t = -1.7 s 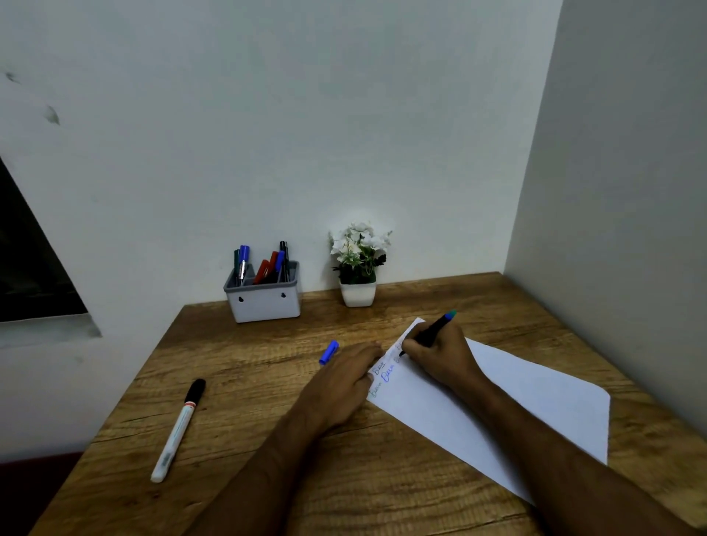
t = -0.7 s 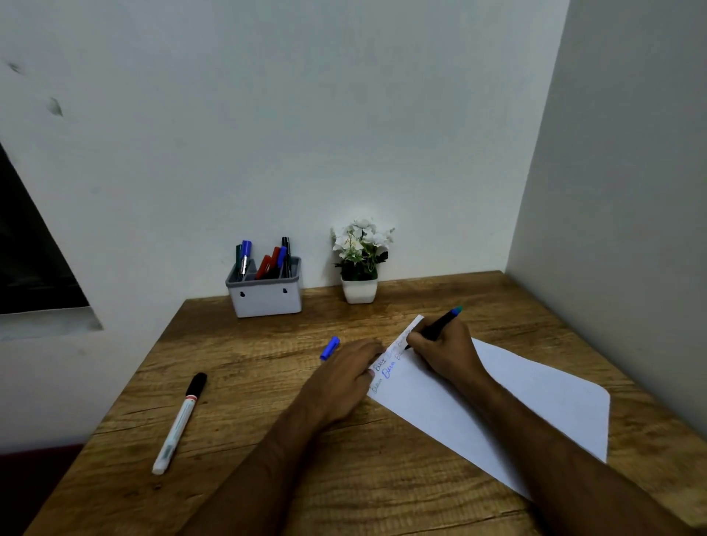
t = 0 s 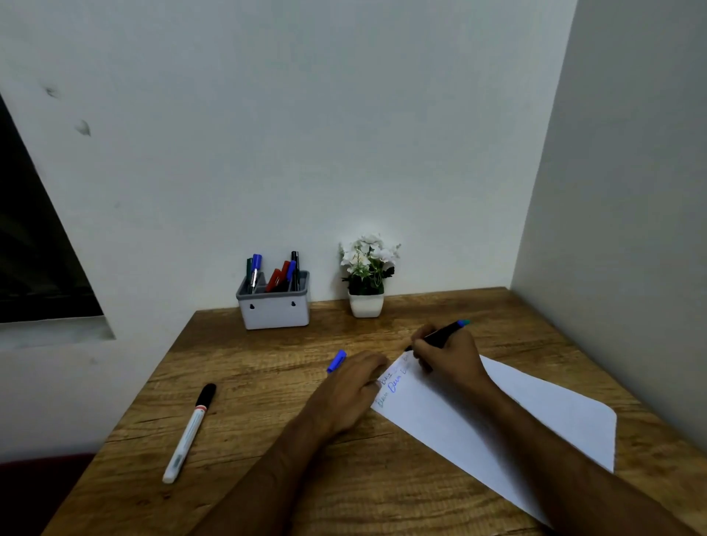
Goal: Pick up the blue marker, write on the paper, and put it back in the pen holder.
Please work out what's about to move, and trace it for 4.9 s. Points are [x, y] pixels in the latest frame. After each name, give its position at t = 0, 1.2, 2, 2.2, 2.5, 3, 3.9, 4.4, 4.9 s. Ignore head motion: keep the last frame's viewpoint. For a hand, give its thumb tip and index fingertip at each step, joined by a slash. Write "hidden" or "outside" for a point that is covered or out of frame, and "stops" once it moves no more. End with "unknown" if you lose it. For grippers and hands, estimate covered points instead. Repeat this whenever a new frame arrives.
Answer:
blue marker with dark barrel: [439, 336] [410, 329] [394, 339] [389, 343] [389, 342] [361, 333] [229, 263] [246, 272] [254, 273]
blue marker cap: [337, 360] [343, 347] [348, 336] [351, 339] [360, 340] [331, 328] [218, 234] [244, 255] [255, 254]
left hand: [377, 377]/[390, 358] [341, 332]/[339, 331] [346, 330]/[343, 330] [350, 333]/[345, 335] [357, 336]/[352, 335] [348, 337]/[347, 329] [226, 244]/[218, 236] [247, 265]/[240, 259] [242, 285]/[236, 281]
right hand: [420, 345]/[415, 347] [398, 324]/[393, 324] [385, 334]/[378, 330] [379, 339]/[375, 336] [377, 338]/[373, 342] [353, 331]/[351, 327] [276, 323]/[272, 311] [269, 322]/[264, 312] [271, 327]/[266, 320]

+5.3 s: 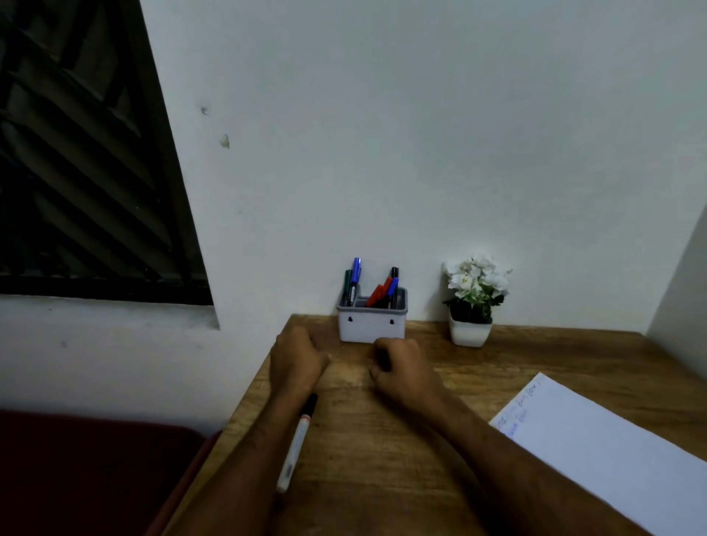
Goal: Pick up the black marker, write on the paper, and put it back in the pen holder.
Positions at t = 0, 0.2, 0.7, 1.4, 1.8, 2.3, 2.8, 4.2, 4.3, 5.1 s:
black marker with white barrel: [296, 445] [296, 445] [303, 452] [458, 407] [495, 408] [521, 415] [553, 410] [570, 382] stops
black marker cap: [310, 404] [310, 404] [360, 388] [435, 364] [466, 366] [435, 350] [479, 390] stops
left hand: [330, 353]/[318, 352] [333, 379]/[313, 371] [323, 399]/[319, 393] [434, 359]/[433, 355] [467, 355]/[466, 351] [437, 350]/[438, 346] [489, 380]/[484, 374] [476, 412]/[447, 370] stops
right hand: [374, 362]/[368, 356] [377, 372]/[368, 365] [394, 388]/[386, 379] [441, 375]/[451, 399] [470, 378]/[476, 398] [499, 383]/[505, 415] [542, 380]/[533, 361] [545, 395]/[549, 405] [543, 397]/[546, 405] [544, 398]/[541, 403]

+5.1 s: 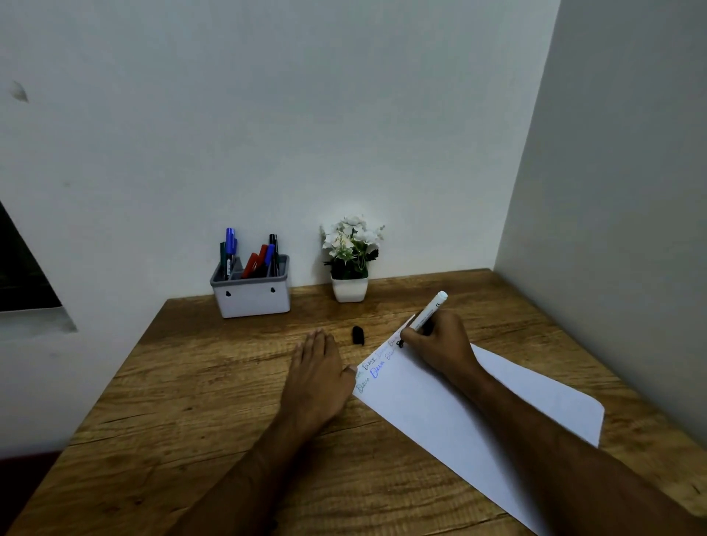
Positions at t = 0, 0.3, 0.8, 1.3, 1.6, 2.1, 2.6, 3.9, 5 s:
black marker with white barrel: [424, 316] [428, 314] [432, 312] [436, 311] [439, 311] [433, 320] [435, 311] [416, 322] [270, 257]
black marker cap: [358, 335] [358, 335] [358, 335] [358, 335] [358, 335] [358, 335] [358, 332] [381, 319] [255, 222]
white sheet of paper: [489, 412] [489, 412] [489, 412] [489, 412] [489, 412] [451, 444] [434, 436] stops
left hand: [352, 359]/[329, 327] [352, 359]/[329, 327] [353, 360]/[328, 327] [352, 359]/[328, 327] [352, 359]/[328, 327] [343, 354]/[332, 346] [356, 326]/[347, 332] [377, 312]/[376, 314] [271, 232]/[257, 222]
right hand: [407, 335]/[405, 339] [407, 330]/[410, 338] [412, 326]/[413, 332] [412, 322]/[419, 337] [416, 321]/[423, 338] [413, 331]/[416, 349] [415, 326]/[411, 330] [407, 314]/[409, 328] [310, 317]/[313, 312]

